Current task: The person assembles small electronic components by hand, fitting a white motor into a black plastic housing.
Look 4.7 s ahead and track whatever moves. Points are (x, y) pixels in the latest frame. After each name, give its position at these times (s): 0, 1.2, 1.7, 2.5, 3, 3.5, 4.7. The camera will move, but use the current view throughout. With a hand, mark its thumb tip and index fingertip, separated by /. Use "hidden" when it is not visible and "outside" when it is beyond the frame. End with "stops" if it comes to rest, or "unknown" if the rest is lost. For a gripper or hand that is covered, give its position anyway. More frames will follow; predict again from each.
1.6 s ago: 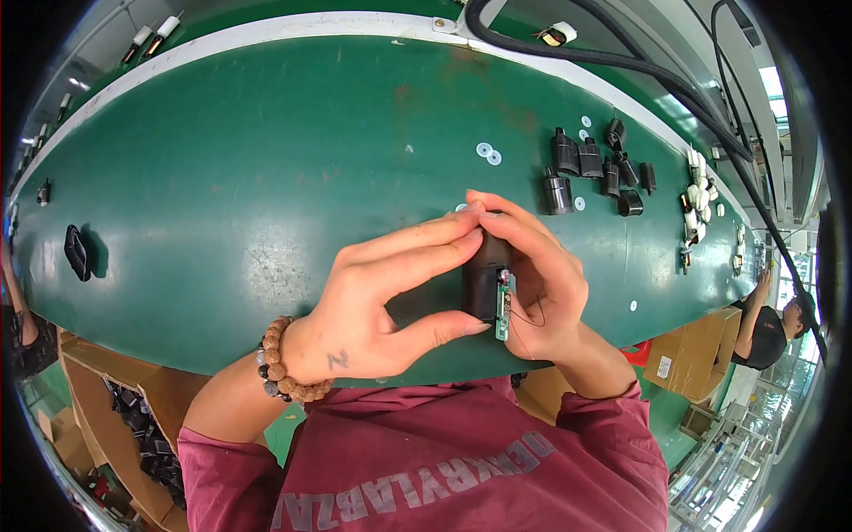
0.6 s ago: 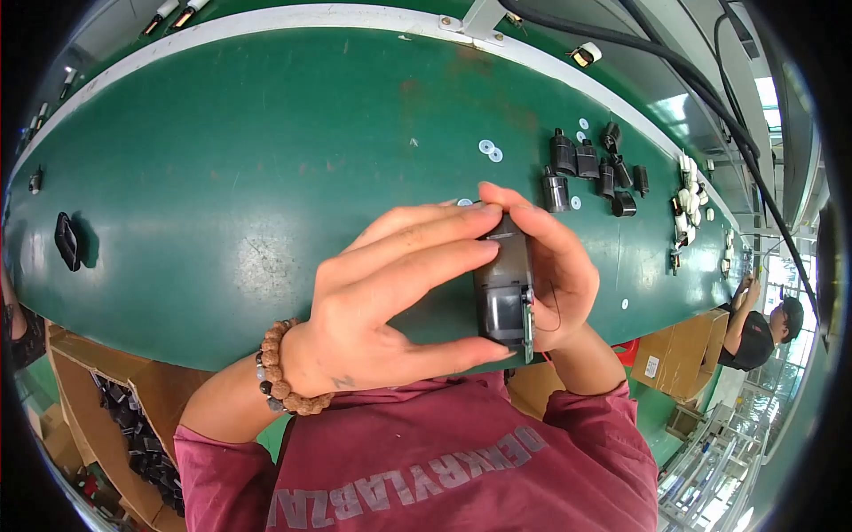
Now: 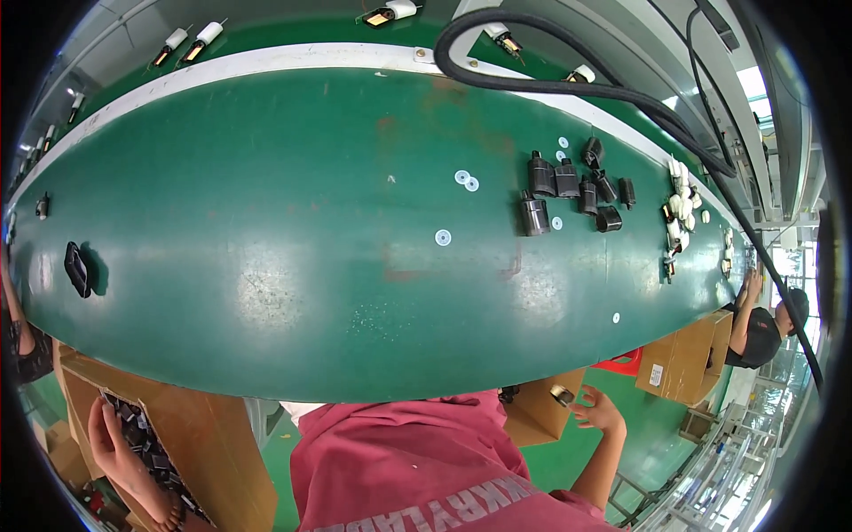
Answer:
black plastic housing: hidden (113, 442) (369, 200) (377, 264) (438, 187) (502, 164) (502, 164)
white motor assembly: (502, 37) (571, 105) (490, 256) (489, 302) (611, 215) (613, 202) (588, 224)
left hand: (115, 421)/(108, 404) (140, 438)/(87, 411) (348, 192)/(353, 165) (338, 241)/(386, 207) (453, 201)/(438, 171) (132, 435)/(131, 425) (120, 454)/(112, 453)
right hand: (577, 410)/(585, 397) (560, 96)/(535, 70) (480, 288)/(468, 221) (484, 321)/(485, 277) (615, 234)/(615, 193) (626, 226)/(620, 183) (594, 250)/(591, 201)

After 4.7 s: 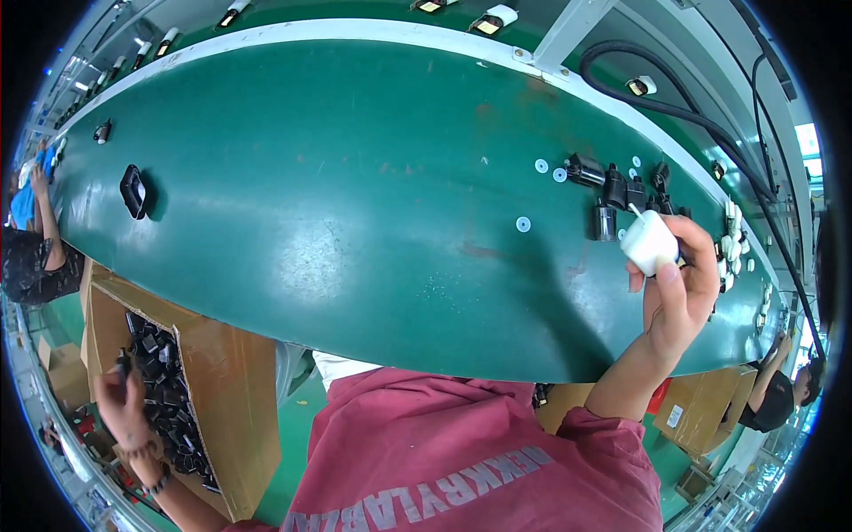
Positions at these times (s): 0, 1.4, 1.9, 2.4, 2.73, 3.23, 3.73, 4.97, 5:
white motor assembly: (652, 245) (576, 261) (565, 260) (562, 261) (566, 264) (568, 256) (558, 240) hidden hidden
black plastic housing: (122, 368) (495, 217) (502, 242) (502, 247) (506, 254) (510, 251) (505, 244) (534, 277) (534, 277)
left hand: (134, 378)/(124, 375) (488, 236)/(490, 186) (501, 265)/(511, 214) (501, 268)/(519, 223) (504, 278)/(519, 234) (504, 282)/(514, 224) (497, 281)/(507, 216) (531, 313)/(544, 233) (531, 313)/(543, 232)
right hand: (659, 265)/(662, 220) (562, 275)/(578, 240) (555, 274)/(563, 241) (550, 272)/(559, 239) (560, 273)/(564, 244) (560, 273)/(572, 235) (550, 260)/(567, 212) (544, 240)/(516, 233) (543, 241)/(515, 234)

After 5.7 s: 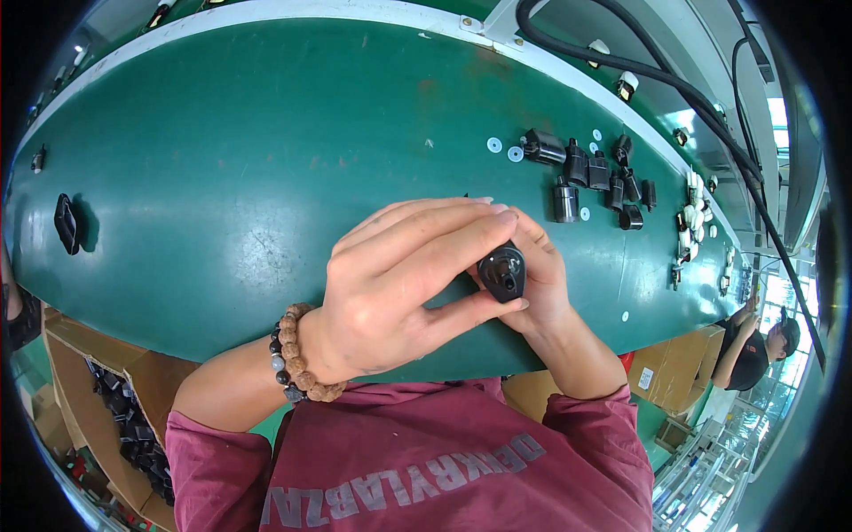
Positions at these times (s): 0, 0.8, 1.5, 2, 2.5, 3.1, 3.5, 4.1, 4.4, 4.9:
white motor assembly: hidden hidden hidden hidden hidden hidden (527, 236) (508, 273) (496, 269) (499, 277)
black plastic housing: (502, 270) (509, 265) (505, 269) (502, 275) (501, 275) (499, 278) (476, 246) (503, 221) (501, 216) (498, 229)
left hand: (497, 299)/(505, 221) (495, 288)/(499, 219) (500, 292)/(500, 220) (491, 296)/(499, 225) (488, 292)/(498, 223) (485, 297)/(497, 224) (477, 299)/(490, 223) (474, 291)/(484, 240) (469, 301)/(490, 236) (476, 328)/(493, 216)
right hand: (508, 220)/(486, 222) (512, 229)/(491, 213) (504, 225)/(480, 225) (504, 223)/(482, 228) (497, 229)/(473, 231) (511, 236)/(487, 236) (513, 257)/(540, 238) (501, 277)/(517, 175) (492, 273)/(521, 179) (500, 273)/(514, 187)

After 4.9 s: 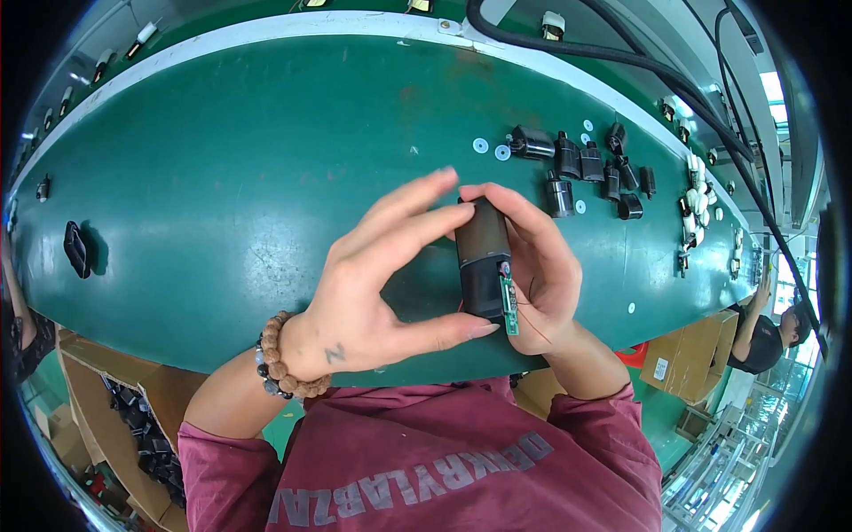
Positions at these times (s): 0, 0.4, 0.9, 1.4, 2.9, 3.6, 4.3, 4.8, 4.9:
white motor assembly: (486, 279) (488, 287) (486, 291) (480, 296) hidden hidden hidden hidden hidden
white motor assembly: (419, 4) (419, 4) (419, 4) (419, 4) (419, 4) (584, 33) (540, 236) (521, 265) (524, 253)
black plastic housing: hidden hidden hidden hidden hidden (113, 436) (373, 249) (424, 222) (422, 241)
left hand: (467, 332)/(474, 219) (464, 335)/(482, 225) (463, 344)/(475, 227) (462, 335)/(467, 216) (160, 405)/(159, 398) (117, 431)/(113, 438) (379, 271)/(370, 200) (417, 256)/(440, 196) (427, 262)/(451, 208)
right hand: (488, 275)/(494, 187) (489, 282)/(496, 202) (491, 299)/(496, 209) (480, 284)/(483, 205) (638, 280)/(629, 275) (604, 26)/(584, 23) (529, 253)/(510, 200) (517, 275)/(516, 239) (515, 267)/(513, 231)

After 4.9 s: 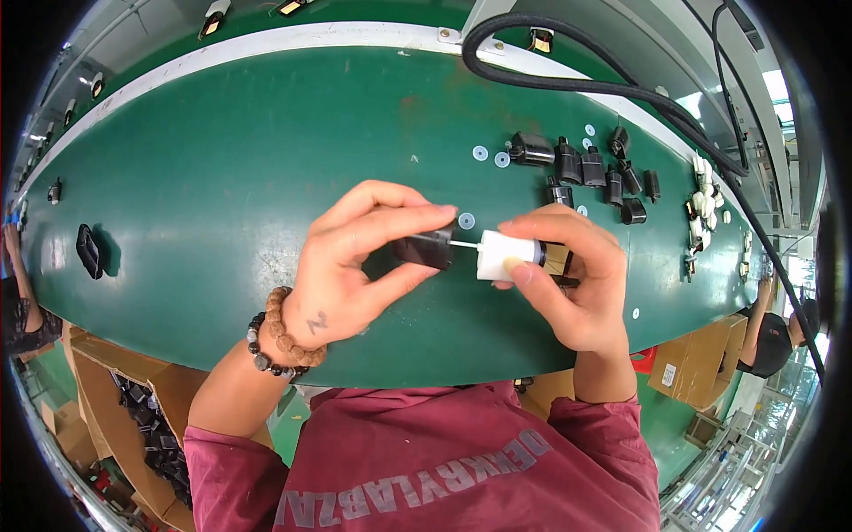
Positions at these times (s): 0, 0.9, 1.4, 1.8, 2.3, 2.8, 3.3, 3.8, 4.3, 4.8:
white motor assembly: (519, 258) (507, 259) (507, 242) hidden hidden hidden (481, 247) (472, 288) stops
black plastic housing: (422, 247) (439, 256) (449, 256) (454, 277) (460, 278) (462, 281) (437, 262) (470, 234) (475, 233) (478, 236)
left hand: (427, 267)/(449, 215) (441, 279)/(454, 224) (452, 305)/(460, 216) (467, 318)/(455, 228) (466, 311)/(444, 242) (462, 310)/(440, 242) (447, 303)/(452, 241) (452, 306)/(456, 259) (448, 314)/(445, 271) (456, 322)/(444, 273)
right hand: (513, 272)/(510, 237) (490, 275)/(498, 235) (497, 269)/(514, 208) (486, 245)/(460, 220) (475, 247)/(441, 235) (475, 251)/(440, 231) (477, 273)/(496, 227) (477, 290)/(477, 208) (465, 282)/(482, 205) (472, 279)/(483, 210)

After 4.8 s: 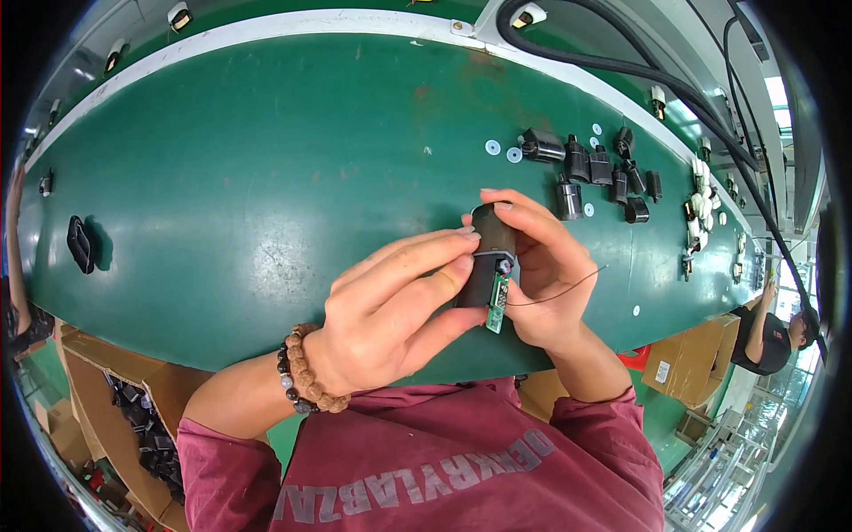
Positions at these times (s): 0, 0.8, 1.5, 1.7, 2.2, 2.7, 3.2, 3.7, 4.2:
white motor assembly: (489, 279) (494, 315) (507, 313) (514, 321) (586, 366) hidden hidden hidden hidden
black plastic housing: (494, 230) (490, 261) (500, 255) (496, 263) (570, 312) hidden hidden hidden hidden
white motor assembly: hidden hidden hidden hidden (524, 20) (524, 20) (553, 21) (577, 62) (549, 238)
black plastic housing: hidden hidden hidden hidden hidden hidden hidden (108, 449) (442, 199)
left hand: (470, 318)/(462, 268) (483, 365)/(482, 213) (495, 363)/(477, 200) (509, 371)/(473, 198) (455, 412)/(387, 218) (104, 393)/(101, 386) (155, 386)/(150, 376) (109, 441)/(95, 422) (421, 199)/(428, 146)
right hand: (486, 274)/(500, 205) (486, 310)/(491, 241) (489, 306)/(507, 236) (498, 321)/(511, 246) (579, 368)/(586, 302) (588, 405)/(598, 394) (556, 23)/(565, 18) (589, 44)/(565, 40) (552, 259)/(537, 180)

